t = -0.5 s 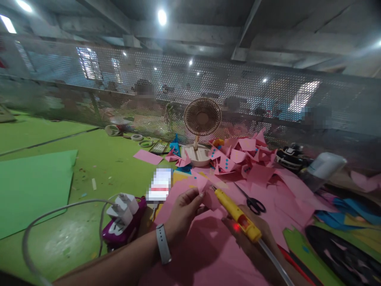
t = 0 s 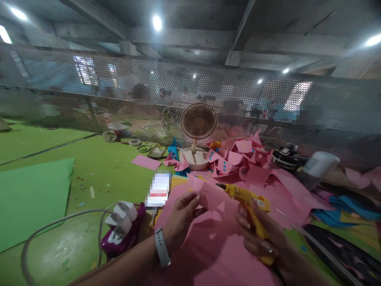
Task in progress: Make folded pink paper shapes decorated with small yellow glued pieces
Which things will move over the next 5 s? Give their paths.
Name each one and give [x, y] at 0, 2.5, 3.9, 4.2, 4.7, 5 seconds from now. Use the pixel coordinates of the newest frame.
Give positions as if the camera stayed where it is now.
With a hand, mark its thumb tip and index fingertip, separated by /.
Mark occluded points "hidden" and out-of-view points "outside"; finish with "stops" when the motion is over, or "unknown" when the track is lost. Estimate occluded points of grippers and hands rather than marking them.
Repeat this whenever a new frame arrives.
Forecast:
yellow hot glue gun: [249, 203] [329, 253] stops
folded pink paper shape: [211, 196] [200, 179] [199, 178] stops
left hand: [204, 197]/[207, 198] [182, 176]/[179, 175] [182, 176]/[179, 176] [184, 177]/[182, 175] [182, 176]/[178, 175] [182, 176]/[177, 175]
right hand: [250, 206]/[240, 220] [215, 200]/[211, 193] [209, 190]/[207, 185] [236, 188]/[232, 188] unknown

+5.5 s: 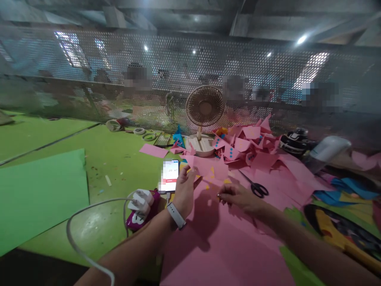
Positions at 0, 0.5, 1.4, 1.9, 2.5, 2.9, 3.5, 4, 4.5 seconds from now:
folded pink paper shape: [207, 168] [207, 176] [208, 176] [208, 176] [208, 176] [210, 177] [213, 178] stops
small yellow paper piece: hidden hidden hidden [214, 184] [214, 182] [216, 176] stops
left hand: [198, 170]/[195, 169] [211, 183]/[202, 176] [215, 185]/[202, 173] [213, 184]/[202, 173] [214, 184]/[205, 174] [214, 184]/[205, 178] [214, 186]/[206, 181] [215, 185]/[207, 181] [216, 186]/[209, 182]
right hand: [219, 195]/[219, 199] [219, 180]/[216, 182] [220, 185]/[218, 184] [219, 183]/[217, 184] [220, 183]/[218, 185] [219, 177]/[218, 179] [220, 177]/[219, 178] stops

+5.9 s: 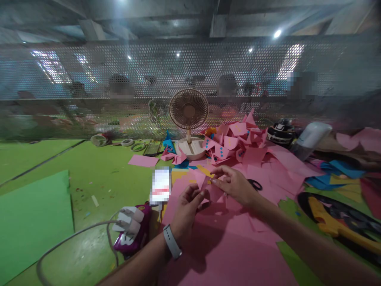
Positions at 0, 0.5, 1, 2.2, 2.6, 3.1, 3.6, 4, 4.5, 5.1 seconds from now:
left hand: [206, 193]/[200, 188] [205, 191]/[203, 194] [207, 192]/[205, 197] [200, 190]/[203, 197] [205, 190]/[207, 193] [204, 191]/[207, 195] [204, 190]/[207, 196] [205, 192]/[208, 198] [206, 193]/[210, 197] [202, 189]/[206, 193]
right hand: [213, 180]/[212, 175] [210, 185]/[208, 183] [212, 183]/[209, 184] [213, 185]/[210, 184] [213, 182]/[210, 180] [214, 188]/[207, 186] [215, 185]/[209, 181] [214, 189]/[208, 187] [215, 188]/[211, 188] [214, 182]/[213, 184]

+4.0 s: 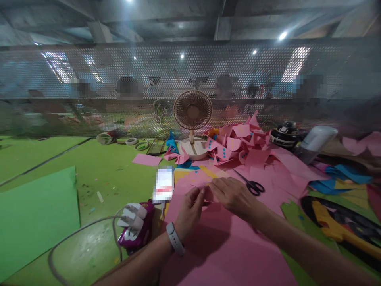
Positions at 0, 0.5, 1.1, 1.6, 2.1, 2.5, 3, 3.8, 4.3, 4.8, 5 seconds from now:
folded pink paper shape: [207, 191] [208, 192] [208, 189] [204, 182] [202, 185] [201, 181] [203, 179] [205, 180] [213, 186] [214, 189] [214, 189]
small yellow paper piece: [211, 183] [212, 182] [214, 181] [212, 180] hidden hidden hidden hidden [213, 190] [211, 195] [212, 197]
left hand: [208, 191]/[210, 197] [208, 192]/[212, 197] [205, 188]/[208, 193] [197, 183]/[198, 187] [200, 186]/[202, 189] [201, 185]/[194, 184] [202, 187]/[203, 188] [204, 188]/[207, 191] [205, 189]/[210, 193] [211, 195]/[210, 198] [213, 198]/[212, 201]
right hand: [216, 188]/[211, 186] [218, 188]/[214, 187] [216, 181]/[215, 183] [214, 180]/[213, 184] [211, 187]/[204, 180] [218, 187]/[207, 180] [216, 192]/[207, 185] [219, 192]/[208, 184] [225, 193]/[220, 190] [223, 199]/[217, 196] [225, 201]/[218, 198]

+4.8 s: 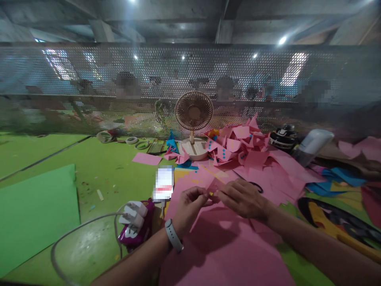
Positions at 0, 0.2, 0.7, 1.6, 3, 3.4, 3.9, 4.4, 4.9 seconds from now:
folded pink paper shape: [214, 188] [215, 188] [216, 191] [221, 191] [218, 194] [217, 195] [224, 191] [230, 184] [241, 174]
left hand: [212, 194]/[210, 197] [213, 197]/[213, 200] [217, 202]/[216, 205] [216, 198]/[218, 198] [201, 182]/[205, 181] [200, 183]/[204, 176] [199, 178]/[205, 183] [212, 188]/[214, 195] [236, 277]/[234, 282]
right hand: [223, 198]/[218, 195] [225, 200]/[219, 197] [225, 202]/[224, 203] [224, 195]/[222, 201] [229, 196]/[226, 193] [225, 185]/[221, 188] [235, 187]/[235, 190] [239, 179]/[237, 181] [249, 168]/[248, 171]

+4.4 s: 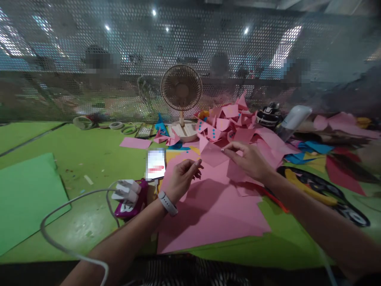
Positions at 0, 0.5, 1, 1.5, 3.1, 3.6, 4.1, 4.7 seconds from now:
yellow hot glue gun: [302, 186] [302, 186] [302, 186] [302, 186] [247, 164] [218, 171] [218, 173] [218, 176]
folded pink paper shape: [217, 157] [228, 148] [211, 164] [198, 149] [200, 156] [195, 158] stops
left hand: [201, 161]/[202, 168] [222, 227]/[220, 231] [196, 160]/[197, 159] [179, 149]/[178, 147] [190, 158]/[193, 160] [192, 160]/[191, 159] stops
right hand: [225, 151]/[224, 154] [235, 142]/[233, 145] [220, 170]/[214, 167] [300, 248]/[274, 234] [230, 175]/[230, 169] [212, 185]/[215, 184] [212, 184]/[214, 184] [213, 187]/[219, 188]

